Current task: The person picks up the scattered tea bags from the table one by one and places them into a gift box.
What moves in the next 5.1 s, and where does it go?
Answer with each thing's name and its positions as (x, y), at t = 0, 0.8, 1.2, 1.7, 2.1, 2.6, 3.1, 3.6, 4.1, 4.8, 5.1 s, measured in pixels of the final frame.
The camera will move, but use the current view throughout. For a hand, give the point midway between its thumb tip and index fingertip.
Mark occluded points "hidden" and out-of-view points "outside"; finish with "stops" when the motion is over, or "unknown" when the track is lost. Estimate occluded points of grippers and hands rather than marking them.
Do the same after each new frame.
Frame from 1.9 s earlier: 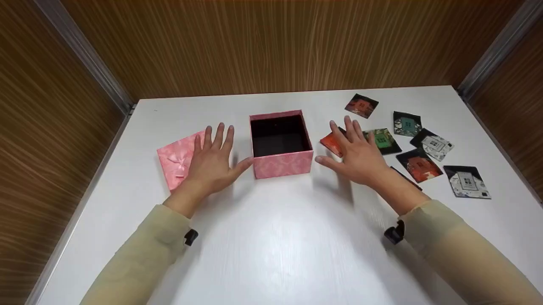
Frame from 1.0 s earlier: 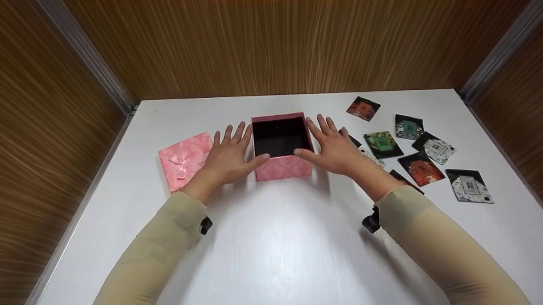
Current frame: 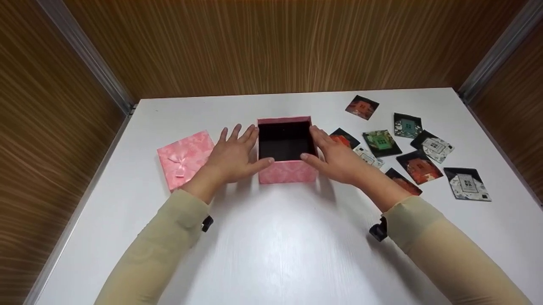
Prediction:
pink gift box: (287, 151) (290, 159) (291, 166) (293, 176) (294, 183) (295, 190) stops
left hand: (269, 142) (272, 152) (273, 159) unknown
right hand: (311, 139) (315, 150) (318, 157) (321, 169) (323, 177) unknown

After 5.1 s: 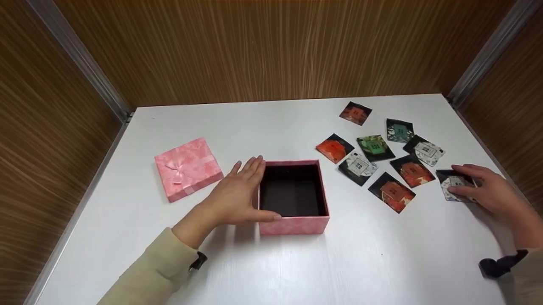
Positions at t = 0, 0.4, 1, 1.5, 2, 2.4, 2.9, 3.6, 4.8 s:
white and black tea bag: (457, 186) (456, 184) (458, 171) (408, 141) (344, 155) (308, 174) (291, 184) (278, 191) (278, 197)
right hand: (454, 174) (456, 173) (455, 164) (418, 141) (353, 154) (317, 171) (297, 179) (283, 189) (290, 178)

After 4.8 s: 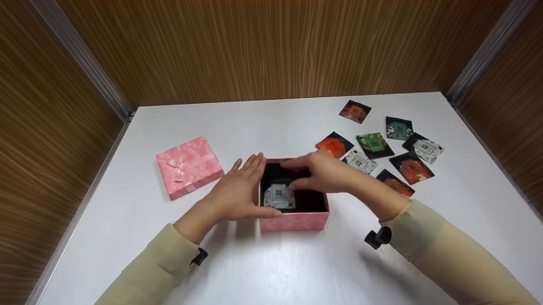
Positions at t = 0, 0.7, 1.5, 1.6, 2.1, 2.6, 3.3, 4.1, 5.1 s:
white and black tea bag: (423, 147) (423, 147) (422, 146) (423, 147) (424, 148) (434, 151) (409, 126) (323, 150) (285, 178)
right hand: (290, 175) (402, 127) (430, 140) (429, 141) (430, 143) (441, 141) (419, 116) (336, 143) (298, 173)

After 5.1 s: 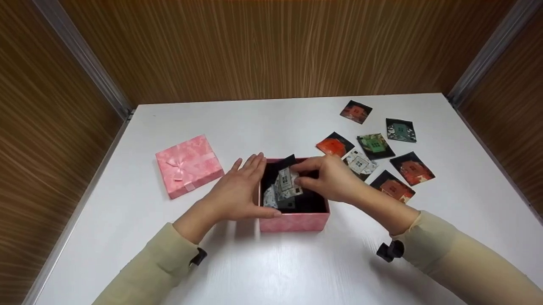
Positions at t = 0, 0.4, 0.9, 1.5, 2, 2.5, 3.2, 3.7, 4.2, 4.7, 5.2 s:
white and black tea bag: (285, 179) (281, 184) (279, 190) stops
right hand: (298, 173) (291, 179) (287, 183) (289, 189) (291, 192) (290, 182) (309, 156) (375, 122) (411, 138) (418, 153) (418, 156)

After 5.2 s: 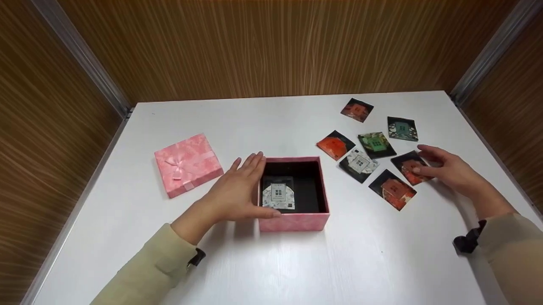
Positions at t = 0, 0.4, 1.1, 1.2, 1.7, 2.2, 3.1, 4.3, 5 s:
red and black tea bag: (412, 168) (412, 168) (414, 167) (414, 167) (416, 166) (416, 165) (421, 142) (317, 164) (292, 178)
right hand: (419, 155) (419, 155) (418, 157) (418, 159) (421, 157) (424, 156) (430, 138) (328, 160) (301, 174)

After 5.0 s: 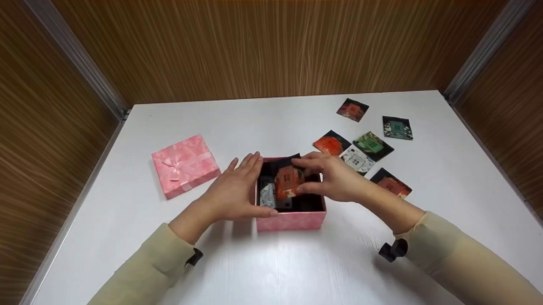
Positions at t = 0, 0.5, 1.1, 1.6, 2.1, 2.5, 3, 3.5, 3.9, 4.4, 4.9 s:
red and black tea bag: (288, 177) (282, 185) (277, 187) (272, 189) stops
right hand: (298, 173) (288, 176) (284, 179) (284, 182) (283, 184) (283, 181) (320, 152) (383, 149) (392, 170) (391, 174) (391, 180)

